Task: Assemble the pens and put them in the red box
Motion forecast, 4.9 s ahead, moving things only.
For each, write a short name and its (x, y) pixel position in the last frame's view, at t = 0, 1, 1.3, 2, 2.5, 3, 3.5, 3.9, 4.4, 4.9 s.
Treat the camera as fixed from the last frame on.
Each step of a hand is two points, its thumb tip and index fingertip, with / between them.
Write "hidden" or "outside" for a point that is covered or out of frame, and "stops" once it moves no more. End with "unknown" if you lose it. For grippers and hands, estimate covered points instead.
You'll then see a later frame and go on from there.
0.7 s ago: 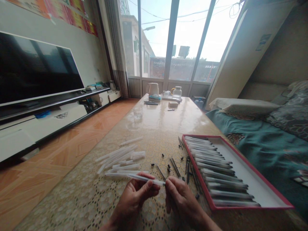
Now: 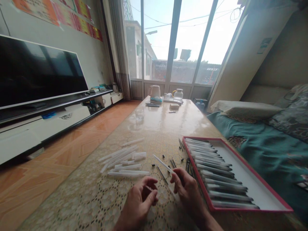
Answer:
translucent white pen: (165, 166) (170, 163) (169, 173) (162, 175) (161, 182) (164, 177) (201, 142) (197, 142) stops
translucent pen cap: (139, 158) (146, 159) (149, 171) (148, 172) hidden hidden hidden hidden hidden hidden
left hand: (158, 190)/(160, 184) (151, 158)/(150, 158) (150, 171)/(147, 171) (151, 172)/(149, 173) (156, 178)/(155, 179) (156, 178)/(156, 168) (150, 170)/(149, 168) (149, 170)/(148, 168) (139, 168)/(137, 164) (141, 171)/(139, 168)
right hand: (172, 174)/(171, 179) (176, 171)/(175, 174) (181, 178)/(180, 181) (173, 181)/(172, 183) (170, 187)/(171, 192) (173, 181)/(173, 186) (209, 144)/(206, 145) (204, 140)/(202, 142) (158, 162)/(154, 162) (145, 152)/(146, 150)

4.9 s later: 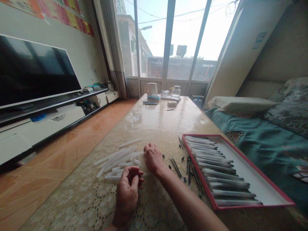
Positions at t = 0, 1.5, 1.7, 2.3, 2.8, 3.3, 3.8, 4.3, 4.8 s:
translucent white pen barrel: hidden (149, 171) (150, 169) (144, 163) (137, 167) (150, 177) (144, 173) stops
translucent pen cap: (141, 153) (175, 173) stops
thin black ink refill: hidden (177, 165) (177, 166) (176, 162) (169, 175) (168, 182) hidden hidden hidden
left hand: (141, 174)/(138, 170) (150, 179)/(157, 168) (150, 176)/(155, 168) (151, 172)/(151, 171) (140, 170)/(140, 167) (156, 178)/(153, 176) (145, 176)/(144, 171) (149, 175)/(147, 172) (150, 175)/(148, 173)
right hand: (144, 153)/(145, 151) (182, 174)/(181, 175) (182, 174)/(181, 175) (183, 171)/(181, 174) (182, 182)/(182, 186) (175, 184)/(172, 184) (179, 172)/(174, 172) (171, 174)/(168, 175) (169, 176)/(168, 178)

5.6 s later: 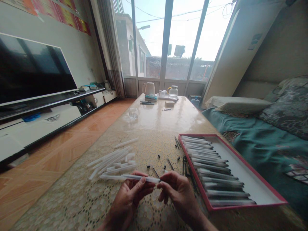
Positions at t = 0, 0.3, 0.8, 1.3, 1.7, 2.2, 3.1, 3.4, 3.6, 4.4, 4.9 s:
translucent white pen barrel: (141, 178) (143, 180) (141, 178) (141, 178) (142, 179) (142, 179) (150, 181) (160, 173) (166, 169) (165, 169) (162, 180)
translucent pen cap: hidden hidden hidden hidden hidden hidden hidden hidden hidden (134, 162) (144, 176)
left hand: (147, 178)/(146, 178) (149, 180)/(148, 180) (147, 178)/(147, 178) (148, 179)/(147, 179) (148, 179)/(147, 178) (149, 180)/(148, 179) (152, 183)/(152, 181) (151, 184)/(151, 174) (152, 207)/(158, 199) (138, 163)/(141, 163) (144, 174)/(144, 175)
right hand: (158, 182)/(161, 183) (164, 177)/(162, 194) (161, 181)/(161, 188) (161, 181)/(161, 189) (162, 180)/(162, 192) (161, 181)/(162, 192) (163, 183)/(162, 180) (167, 179)/(164, 182) (170, 176)/(168, 176) (171, 177)/(169, 179) (171, 187)/(167, 187)

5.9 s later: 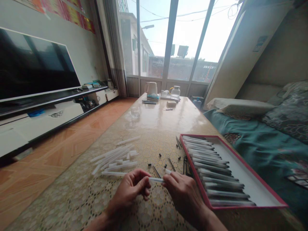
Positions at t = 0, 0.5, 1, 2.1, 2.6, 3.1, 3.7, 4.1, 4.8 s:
translucent white pen barrel: (157, 180) (160, 184) (178, 155) (198, 140) (198, 140) (198, 140) hidden hidden hidden
translucent white pen barrel: (128, 140) (128, 140) (128, 140) (128, 140) (128, 140) (128, 140) (128, 140) (127, 141) (156, 165)
left hand: (151, 179)/(150, 180) (155, 183)/(154, 183) (147, 172)/(146, 165) (137, 165)/(136, 162) (137, 165)/(136, 162) (137, 165)/(136, 162) (126, 162)/(126, 161) (126, 162)/(126, 161) (143, 173)/(145, 164)
right hand: (165, 183)/(165, 186) (166, 186)/(168, 194) (187, 162)/(182, 161) unknown

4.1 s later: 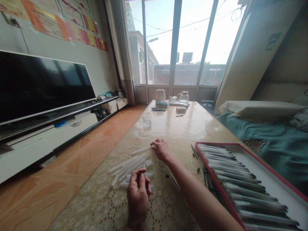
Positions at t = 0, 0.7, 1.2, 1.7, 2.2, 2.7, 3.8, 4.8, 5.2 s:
translucent white pen barrel: (143, 150) (180, 178) hidden hidden hidden hidden hidden hidden hidden
translucent white pen barrel: hidden hidden hidden hidden hidden (137, 160) (152, 188) (148, 183) (151, 184)
bunch of translucent pen barrels: (128, 167) (128, 167) (128, 167) (132, 166) (145, 172) (148, 174) stops
thin black ink refill: hidden hidden hidden hidden (192, 178) (192, 173) (190, 179) (181, 194) (179, 195)
left hand: (146, 172)/(145, 171) (165, 185)/(166, 175) (148, 164)/(150, 168) (128, 158)/(129, 161) (146, 165)/(147, 168) (144, 165)/(146, 162) (166, 192)/(164, 187) (142, 180)/(144, 179) (148, 180)/(149, 180)
right hand: (152, 147)/(153, 143) (192, 174)/(189, 175) (190, 189)/(186, 182) (191, 185)/(183, 174) (201, 186)/(199, 184) (201, 183)/(200, 186) (200, 188)/(197, 189) (194, 202)/(192, 205) (193, 203)/(191, 204)

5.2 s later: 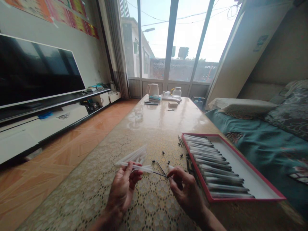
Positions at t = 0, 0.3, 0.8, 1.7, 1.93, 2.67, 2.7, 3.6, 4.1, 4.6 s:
translucent white pen barrel: (136, 167) (153, 176) (145, 170) (147, 171) (147, 171) (148, 172) stops
small black pen tip: (168, 162) (168, 162) (169, 163) (165, 173) (165, 173) (165, 174) (165, 174) (165, 175) (166, 175) hidden
left hand: (134, 164)/(135, 164) (154, 174)/(155, 174) (145, 171)/(147, 169) (148, 172)/(149, 170) (149, 171)/(150, 169) (150, 172)/(151, 171) (151, 172)/(151, 171) stops
right hand: (170, 180)/(169, 181) (173, 177)/(169, 175) (174, 169)/(165, 158) (166, 176)/(166, 177) (165, 177)/(165, 176) (166, 174)/(165, 179) (166, 174)/(165, 180) (167, 176)/(166, 184) (166, 177)/(166, 181) (167, 175)/(167, 184)

